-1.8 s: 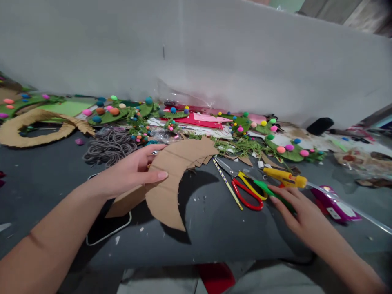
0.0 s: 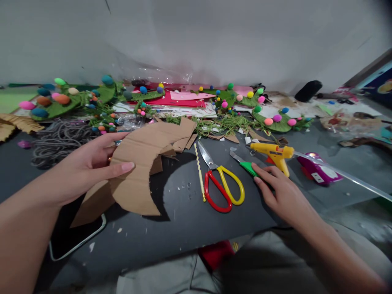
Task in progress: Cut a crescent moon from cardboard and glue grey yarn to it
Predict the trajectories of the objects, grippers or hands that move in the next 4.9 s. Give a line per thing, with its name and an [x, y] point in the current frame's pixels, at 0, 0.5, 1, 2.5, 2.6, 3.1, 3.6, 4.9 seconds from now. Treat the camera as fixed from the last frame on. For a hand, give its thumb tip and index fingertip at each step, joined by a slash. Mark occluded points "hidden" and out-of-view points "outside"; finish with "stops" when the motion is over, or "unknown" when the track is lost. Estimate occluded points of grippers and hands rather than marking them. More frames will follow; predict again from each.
cardboard crescent moon: [138, 158] [139, 159] [141, 159] [140, 158] [140, 158] [141, 158] [142, 158] [163, 178]
green utility knife: [248, 167] [246, 165] [245, 164] [247, 165] [246, 164] [249, 164] [248, 165] [228, 162]
left hand: [135, 164]/[135, 133] [137, 164]/[138, 133] [140, 165]/[140, 134] [140, 163]/[139, 134] [140, 163]/[139, 134] [140, 162]/[140, 134] [141, 161]/[141, 136] [165, 174]/[158, 162]
right hand: [256, 178]/[250, 164] [254, 174]/[248, 162] [254, 174]/[248, 160] [255, 173]/[249, 162] [254, 175]/[250, 162] [255, 177]/[253, 163] [255, 174]/[246, 166] [226, 170]/[225, 162]

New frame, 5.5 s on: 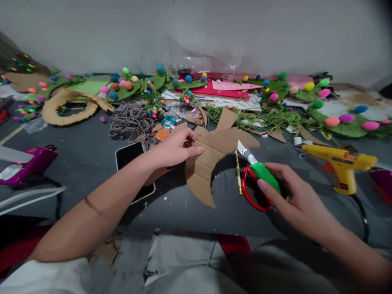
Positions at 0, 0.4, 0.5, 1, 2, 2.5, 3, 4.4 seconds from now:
cardboard crescent moon: [204, 158] [204, 169] [201, 171] [220, 146] [212, 137] hidden hidden [208, 137]
green utility knife: [261, 171] [248, 177] [248, 179] [253, 164] [247, 166] [248, 166] [254, 163] [247, 168]
left hand: [207, 151]/[197, 144] [208, 149]/[214, 135] [209, 152]/[217, 135] [212, 158]/[214, 144] [212, 159]/[207, 157] unknown
right hand: [259, 183]/[258, 168] [251, 188]/[245, 171] [250, 189]/[243, 169] [257, 175]/[243, 163] [252, 173]/[242, 177] [255, 172]/[243, 171] [257, 171]/[247, 167] [253, 175]/[240, 168]

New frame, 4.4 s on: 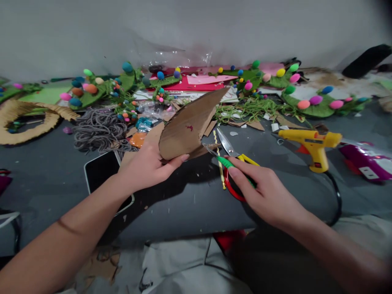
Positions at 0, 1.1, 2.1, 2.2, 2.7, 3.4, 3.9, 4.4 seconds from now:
cardboard crescent moon: [183, 136] [183, 133] [184, 134] [180, 132] [182, 133] [181, 133] [171, 129] [164, 125]
green utility knife: [225, 163] [224, 161] [227, 161] [226, 158] [231, 156] [236, 153] [223, 164] [240, 148]
left hand: [186, 157]/[188, 150] [186, 157]/[184, 156] [186, 157]/[182, 157] [186, 156]/[181, 158] [185, 157]/[187, 147] [184, 158]/[184, 154] [188, 151]/[189, 148] [184, 145]/[185, 136]
right hand: [231, 170]/[220, 163] [229, 167]/[221, 156] [231, 166]/[221, 157] [231, 166]/[222, 158] [237, 165]/[224, 153] [240, 161]/[232, 150] [225, 177]/[221, 156] [240, 161]/[239, 142]

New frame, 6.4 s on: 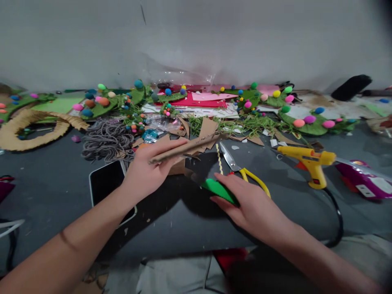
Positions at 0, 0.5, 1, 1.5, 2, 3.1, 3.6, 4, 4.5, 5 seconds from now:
cardboard crescent moon: [181, 150] [197, 165] [183, 150] [187, 154] [181, 144] [170, 130] [158, 122] [158, 124] [189, 147] [168, 127]
green utility knife: [214, 187] [215, 179] [215, 179] [215, 179] [215, 179] [215, 179] [209, 180] [250, 153] [252, 159] [244, 163]
left hand: [186, 157]/[187, 144] [202, 178]/[207, 175] [199, 175]/[196, 169] [203, 184]/[205, 174] [200, 178]/[199, 169] [194, 168]/[189, 159] [179, 144]/[182, 140] [177, 143]/[180, 135] [185, 173]/[203, 140] [172, 141]/[165, 128]
right hand: [219, 194]/[216, 178] [236, 176]/[224, 170] [252, 157]/[249, 151] [231, 175]/[223, 177] [247, 160]/[249, 169] [264, 143]/[271, 162] [220, 187]/[214, 178] [247, 163]/[248, 165] [229, 169]/[226, 165] [226, 173]/[231, 175]

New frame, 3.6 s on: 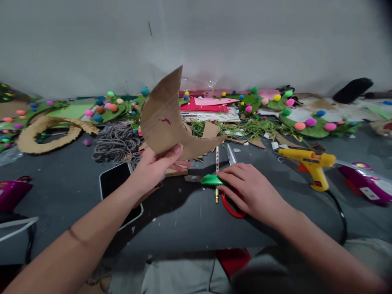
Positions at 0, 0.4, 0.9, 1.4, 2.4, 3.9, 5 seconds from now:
cardboard crescent moon: [164, 127] [164, 128] [193, 150] [173, 131] [185, 154] [181, 152] [180, 151]
green utility knife: [211, 180] [250, 155] [251, 161] [244, 164] [222, 173] [229, 164] [228, 168]
left hand: [183, 147]/[186, 143] [181, 146]/[184, 139] [188, 174]/[205, 143] [177, 144]/[170, 132] [189, 172]/[193, 150] [186, 170]/[187, 155] [188, 169]/[188, 150]
right hand: [222, 188]/[216, 179] [248, 165]/[249, 166] [230, 170]/[227, 167] [227, 174]/[233, 176] [224, 180]/[216, 173] [233, 172]/[229, 163] [230, 175]/[227, 165]

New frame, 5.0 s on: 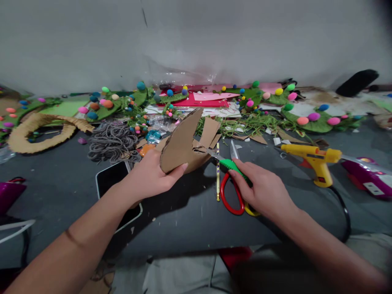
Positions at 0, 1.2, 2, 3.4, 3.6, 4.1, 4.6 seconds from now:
cardboard crescent moon: [179, 149] [189, 153] [187, 153] [182, 149] stops
green utility knife: [229, 165] [228, 168] [227, 169] [224, 171] [224, 170] [224, 170] [227, 166]
left hand: [187, 167]/[187, 147] [191, 167]/[191, 163] [192, 168]/[194, 159] [191, 164]/[193, 152] stops
right hand: [231, 172]/[228, 163] [233, 179]/[225, 164] [233, 176]/[221, 168] [228, 180]/[218, 167] [230, 178]/[221, 167] [229, 178]/[219, 166] [231, 175]/[227, 163]

